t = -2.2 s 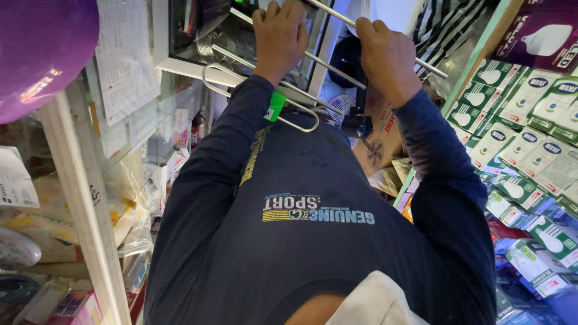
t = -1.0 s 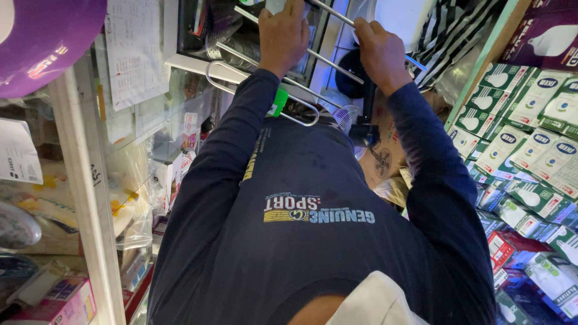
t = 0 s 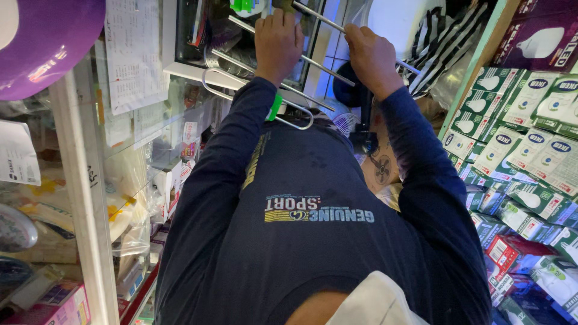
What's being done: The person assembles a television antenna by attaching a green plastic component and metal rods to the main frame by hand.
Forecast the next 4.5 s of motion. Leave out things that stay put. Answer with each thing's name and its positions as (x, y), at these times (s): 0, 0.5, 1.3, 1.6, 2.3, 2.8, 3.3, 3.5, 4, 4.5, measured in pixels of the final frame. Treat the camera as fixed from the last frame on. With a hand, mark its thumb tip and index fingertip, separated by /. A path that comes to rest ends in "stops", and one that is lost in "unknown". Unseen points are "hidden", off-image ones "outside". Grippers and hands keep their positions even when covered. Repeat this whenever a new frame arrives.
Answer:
silver metal antenna rod: (357, 38) (356, 38) (365, 40) (369, 39) (364, 36) (358, 36) (371, 42) (368, 47) (378, 48) (378, 46)
right hand: (347, 37)/(348, 33) (347, 37)/(348, 33) (358, 41)/(359, 34) (357, 38)/(360, 36) (355, 37)/(353, 37) (347, 36)/(349, 34) (362, 40)/(365, 37) (359, 44)/(362, 43) (368, 47)/(370, 48) (366, 45)/(369, 45)

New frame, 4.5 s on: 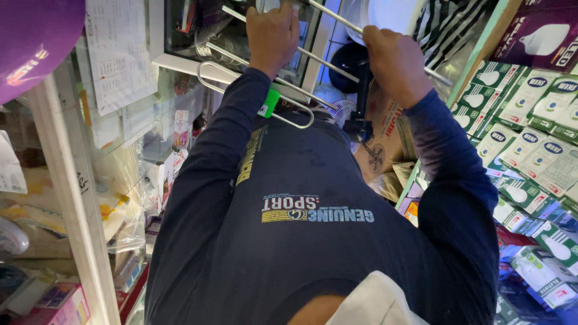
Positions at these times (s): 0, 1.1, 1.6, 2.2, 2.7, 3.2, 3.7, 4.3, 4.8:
silver metal antenna rod: (380, 42) (374, 42) (365, 34) (371, 35) (370, 35) (372, 34) (373, 34) (367, 31) (368, 31)
right hand: (368, 41)/(371, 41) (362, 36)/(361, 31) (351, 28)/(351, 25) (360, 35)/(357, 30) (361, 37)/(358, 29) (353, 30)/(350, 29) (354, 29)/(353, 26) (352, 29)/(353, 18) (349, 23)/(344, 19)

